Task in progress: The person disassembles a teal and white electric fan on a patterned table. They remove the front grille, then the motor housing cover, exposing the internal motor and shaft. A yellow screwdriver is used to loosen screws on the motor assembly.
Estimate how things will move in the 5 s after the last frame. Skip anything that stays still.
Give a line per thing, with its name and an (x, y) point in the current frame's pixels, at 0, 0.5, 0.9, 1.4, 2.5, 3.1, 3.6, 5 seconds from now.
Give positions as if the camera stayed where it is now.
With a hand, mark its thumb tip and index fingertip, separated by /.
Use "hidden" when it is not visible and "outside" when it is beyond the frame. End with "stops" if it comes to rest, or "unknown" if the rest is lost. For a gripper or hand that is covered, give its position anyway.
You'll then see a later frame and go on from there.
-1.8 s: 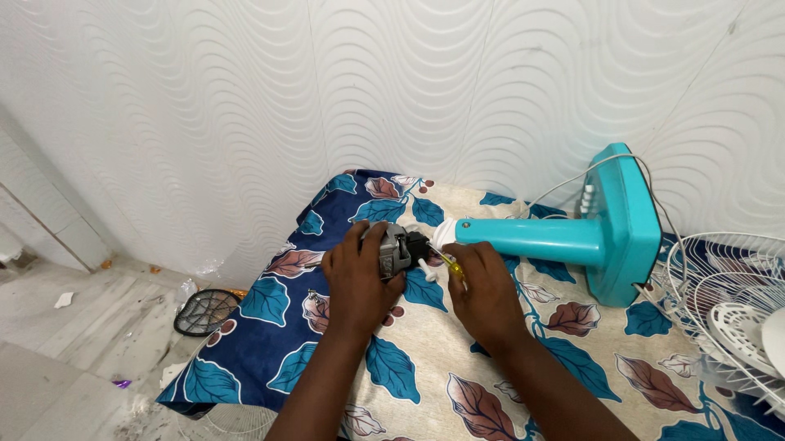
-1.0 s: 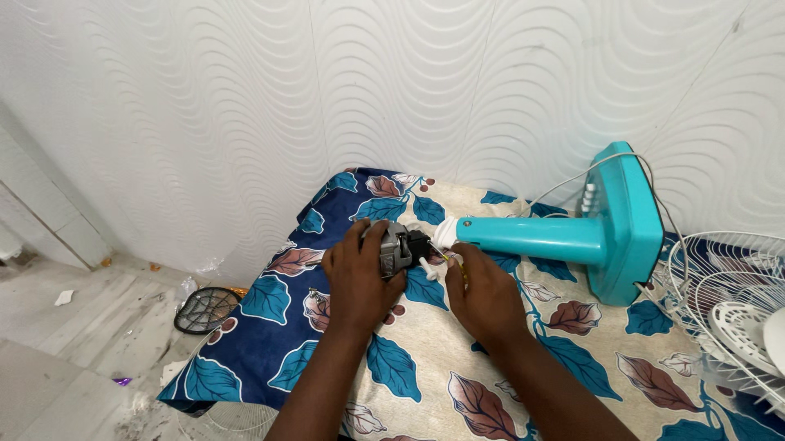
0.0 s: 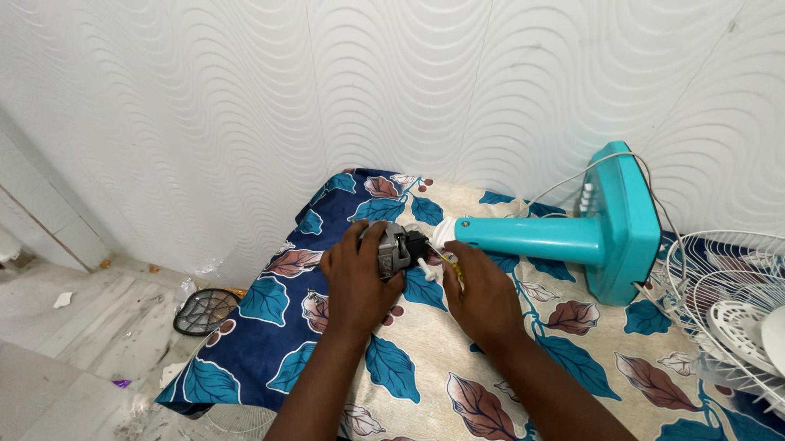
right hand: (445, 266)/(451, 242) (444, 265)/(451, 243) (449, 258)/(462, 250) (447, 260)/(458, 255) (440, 271)/(442, 264) (444, 270)/(449, 264) (443, 267)/(445, 251) (448, 266)/(453, 258)

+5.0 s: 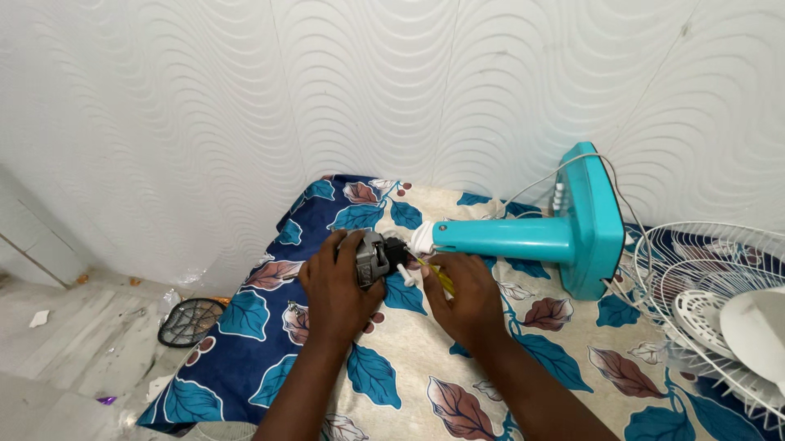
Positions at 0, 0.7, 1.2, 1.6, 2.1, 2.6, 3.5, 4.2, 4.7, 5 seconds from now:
yellow screwdriver: (437, 272) (447, 266) (422, 244) (425, 252) (426, 262) (434, 249) (425, 236) (434, 265) stops
left hand: (378, 285)/(360, 232) (381, 276)/(361, 231) (387, 276)/(364, 229) (392, 277)/(364, 229) (390, 277)/(364, 229) (390, 278)/(363, 231) (389, 280)/(364, 232) (375, 277)/(361, 230) (374, 274)/(360, 230) (380, 271)/(358, 231)
right hand: (426, 270)/(431, 263) (439, 268)/(441, 257) (411, 252)/(406, 238) (404, 266)/(408, 250) (400, 279)/(411, 267) (410, 264)/(419, 256) (405, 255)/(413, 249) (423, 270)/(422, 270) stops

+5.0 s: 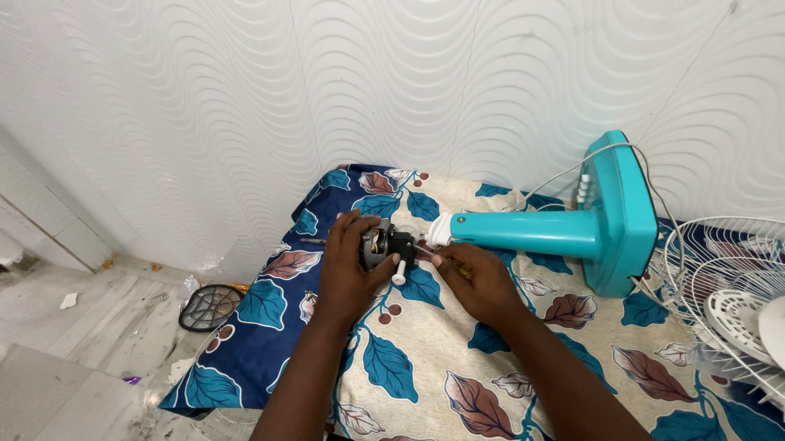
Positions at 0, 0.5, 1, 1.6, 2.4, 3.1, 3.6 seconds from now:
yellow screwdriver: (448, 261) (441, 263) (430, 256) (431, 253) (443, 256) (437, 257) (428, 248)

